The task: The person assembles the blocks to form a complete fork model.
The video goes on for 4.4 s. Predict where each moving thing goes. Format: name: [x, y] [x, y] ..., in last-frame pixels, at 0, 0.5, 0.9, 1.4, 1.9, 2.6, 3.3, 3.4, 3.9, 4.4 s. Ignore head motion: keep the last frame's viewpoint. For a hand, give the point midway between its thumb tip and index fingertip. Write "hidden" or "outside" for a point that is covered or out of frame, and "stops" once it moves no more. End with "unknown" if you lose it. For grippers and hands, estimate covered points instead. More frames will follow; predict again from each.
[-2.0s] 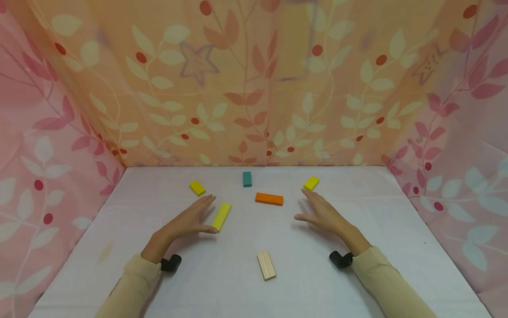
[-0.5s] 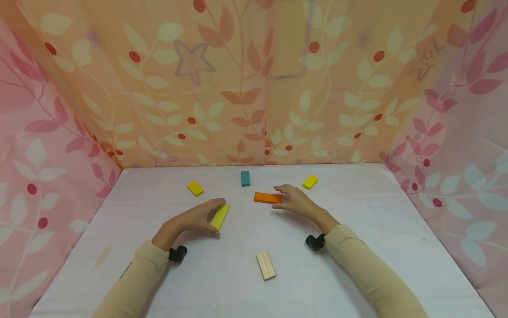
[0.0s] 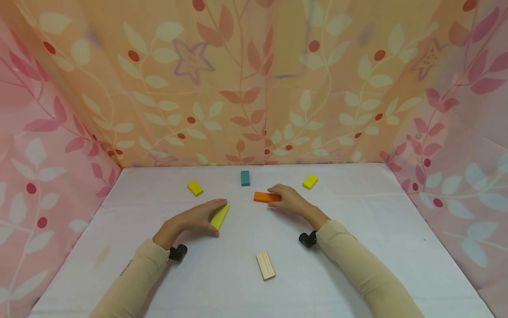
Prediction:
long pale yellow block: [220, 216] [220, 217] [219, 217] [220, 217] [221, 216] [227, 214] [241, 212] [243, 212] [254, 217] [261, 219]
left hand: [222, 218] [222, 219] [222, 219] [222, 219] [224, 218] [229, 215] [243, 214] [246, 214] [257, 219] [263, 221]

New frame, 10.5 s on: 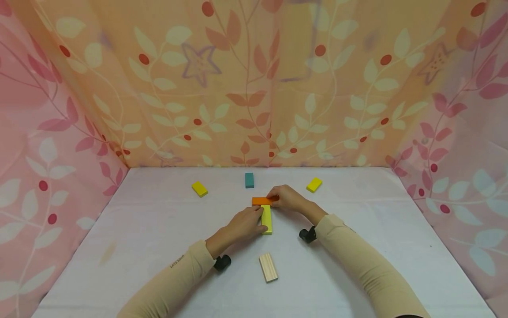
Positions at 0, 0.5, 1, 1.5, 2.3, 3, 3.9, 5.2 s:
right hand: [267, 203] [267, 204] [268, 204] [268, 203] [268, 204] [270, 201] [279, 227] [268, 273]

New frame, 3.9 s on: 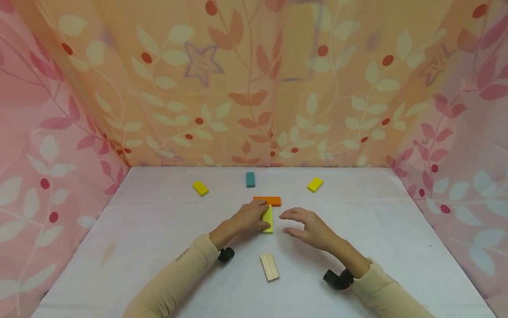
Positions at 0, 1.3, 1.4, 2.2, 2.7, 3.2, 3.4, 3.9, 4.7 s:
natural wood block: [270, 267] [270, 267] [270, 267] [269, 267] [269, 267] [269, 268] [269, 268] [269, 255] [270, 246]
right hand: [280, 227] [269, 272] [270, 273] [271, 274] [270, 275] [270, 274] [270, 273] [270, 260] [270, 252]

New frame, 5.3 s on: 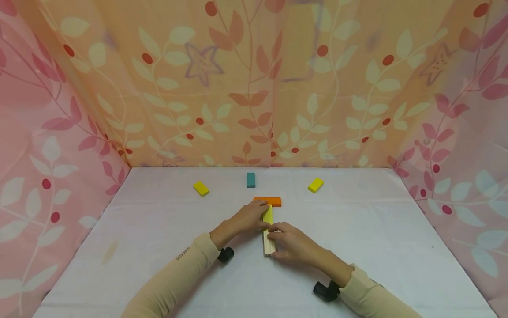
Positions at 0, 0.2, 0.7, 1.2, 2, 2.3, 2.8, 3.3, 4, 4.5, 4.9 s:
right hand: [268, 249] [268, 249] [268, 250] [268, 251] [269, 250] [269, 251] [272, 249] [277, 241] [286, 223] [290, 213] [293, 206]

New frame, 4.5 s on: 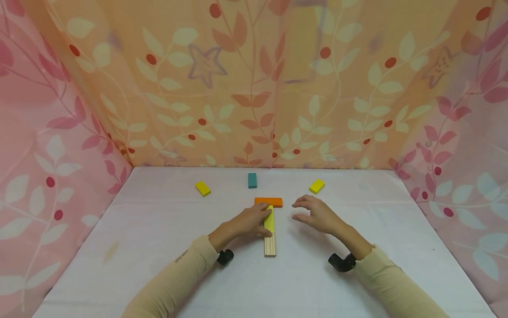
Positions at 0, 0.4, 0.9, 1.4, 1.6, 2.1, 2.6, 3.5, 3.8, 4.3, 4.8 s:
right hand: [292, 214] [294, 207] [300, 195] [308, 188] [309, 186] [314, 185] [314, 187] [313, 187] [313, 187] [311, 186] [309, 183]

